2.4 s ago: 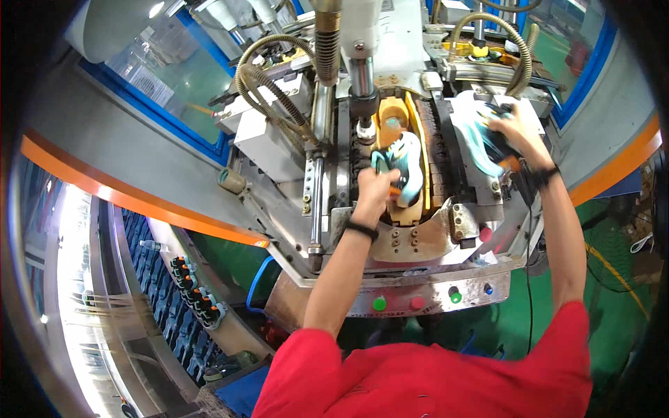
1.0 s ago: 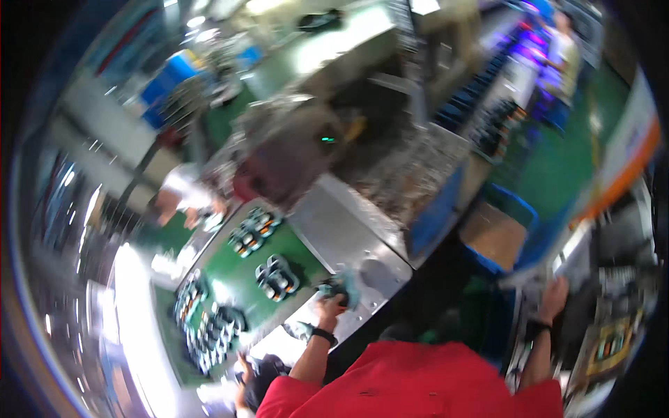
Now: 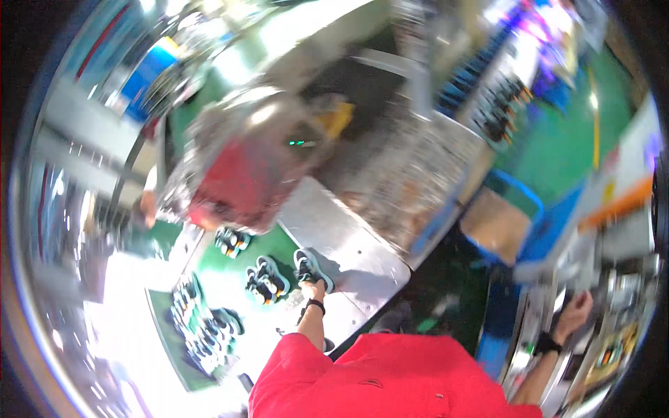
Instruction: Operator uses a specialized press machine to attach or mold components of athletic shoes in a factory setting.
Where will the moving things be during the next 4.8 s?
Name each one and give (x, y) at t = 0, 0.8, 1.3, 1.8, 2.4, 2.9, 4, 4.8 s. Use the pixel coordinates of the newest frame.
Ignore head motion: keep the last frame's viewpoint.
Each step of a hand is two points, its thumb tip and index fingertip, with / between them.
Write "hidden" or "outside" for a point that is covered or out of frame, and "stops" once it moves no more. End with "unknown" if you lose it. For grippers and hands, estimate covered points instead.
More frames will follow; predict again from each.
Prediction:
teal and black sneaker: (310, 270) (282, 270) (278, 285) stops
teal and black sneaker: hidden hidden (252, 8) (552, 258) hidden hidden hidden hidden
teal and black sneaker: hidden hidden hidden hidden hidden (608, 362) (574, 313) (564, 331)
left hand: (323, 281)/(306, 283) (299, 281)/(285, 285) (297, 278)/(275, 280) (516, 281)/(532, 242) (572, 411)/(574, 398) (593, 361)/(606, 342) (542, 309)/(541, 284) (531, 321)/(531, 302)

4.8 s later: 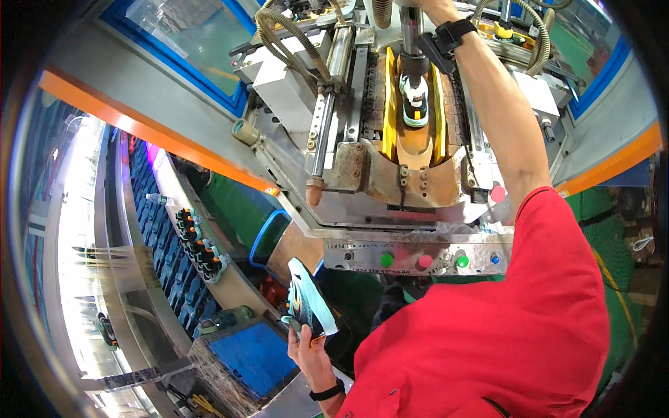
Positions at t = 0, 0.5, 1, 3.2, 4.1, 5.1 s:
teal and black sneaker: (308, 301) (297, 347) (326, 407) hidden hidden outside
teal and black sneaker: (108, 329) (108, 329) (108, 329) (389, 210) (443, 98) (403, 107)
teal and black sneaker: hidden hidden hidden (426, 149) (400, 154) (330, 391)
left hand: (305, 327)/(297, 316) (313, 363)/(300, 357) (334, 404)/(334, 404) (370, 262)/(356, 227) (393, 172)/(381, 159) (338, 391)/(336, 392)

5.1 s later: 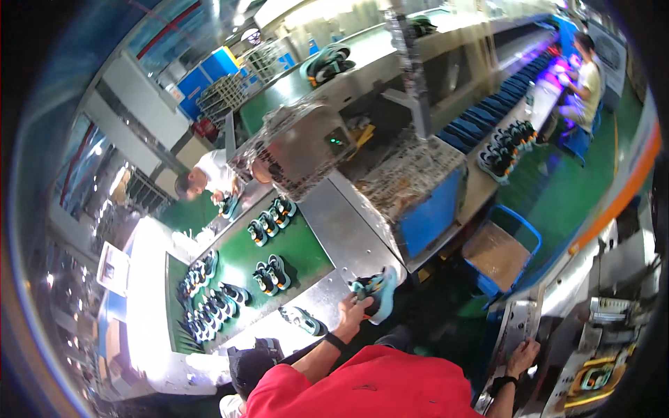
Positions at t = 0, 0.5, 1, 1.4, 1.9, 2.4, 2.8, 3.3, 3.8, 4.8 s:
teal and black sneaker: (376, 293) (295, 262) (282, 286) (287, 266) stops
teal and black sneaker: (327, 64) (327, 64) (304, 96) (317, 101) (384, 189) (368, 185) (380, 188) (380, 164) (382, 158) (539, 411)
left hand: (371, 299)/(364, 292) (300, 272)/(288, 270) (308, 284)/(293, 281) (312, 212)/(327, 195) (360, 188)/(378, 188) (353, 178)/(369, 181) (363, 185)/(378, 185) (378, 197)/(388, 201) (379, 197)/(389, 200) (550, 391)/(549, 387)
right hand: (527, 342)/(531, 337) (374, 63)/(391, 52) (290, 69)/(305, 65) (291, 90)/(300, 47) (518, 291)/(525, 289) (519, 342)/(524, 342) (453, 226)/(479, 199) (388, 178)/(396, 150) (384, 172)/(395, 150) outside

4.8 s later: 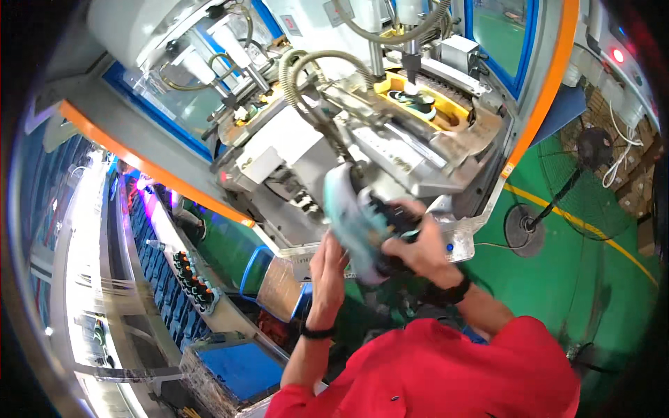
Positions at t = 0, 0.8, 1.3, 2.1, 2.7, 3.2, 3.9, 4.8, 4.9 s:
teal and black sneaker: (366, 222) (480, 113) (368, 128) (345, 132) hidden hidden hidden hidden hidden
teal and black sneaker: (411, 101) (361, 120) (256, 223) (317, 397) outside hidden hidden hidden hidden
teal and black sneaker: (131, 408) (131, 408) (131, 408) (131, 408) (131, 408) outside (194, 394) (486, 173) (503, 170)
left hand: (328, 238)/(339, 226) (366, 128)/(360, 128) (266, 284)/(255, 271) (335, 397)/(333, 396) outside outside outside/(201, 398) (407, 140)/(392, 140) (404, 129)/(386, 130)
right hand: (385, 246)/(390, 207) (483, 102)/(491, 90) (363, 116)/(370, 108) (333, 238)/(326, 236) outside outside outside/(155, 393) (497, 185)/(504, 164) (513, 182)/(521, 163)

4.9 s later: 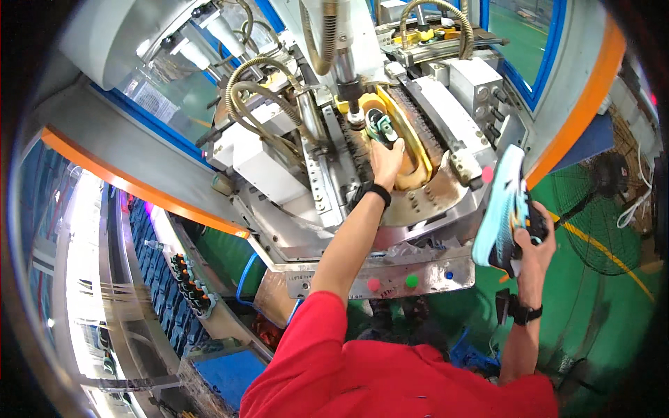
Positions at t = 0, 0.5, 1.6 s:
teal and black sneaker: (510, 214) (463, 113) (341, 137)
teal and black sneaker: (382, 127) (352, 138) (283, 388)
left hand: (400, 142)/(380, 141) (358, 142)/(352, 142) (297, 394)/(296, 391)
right hand: (519, 230)/(533, 205) (477, 111)/(483, 94) (338, 267)/(331, 264)

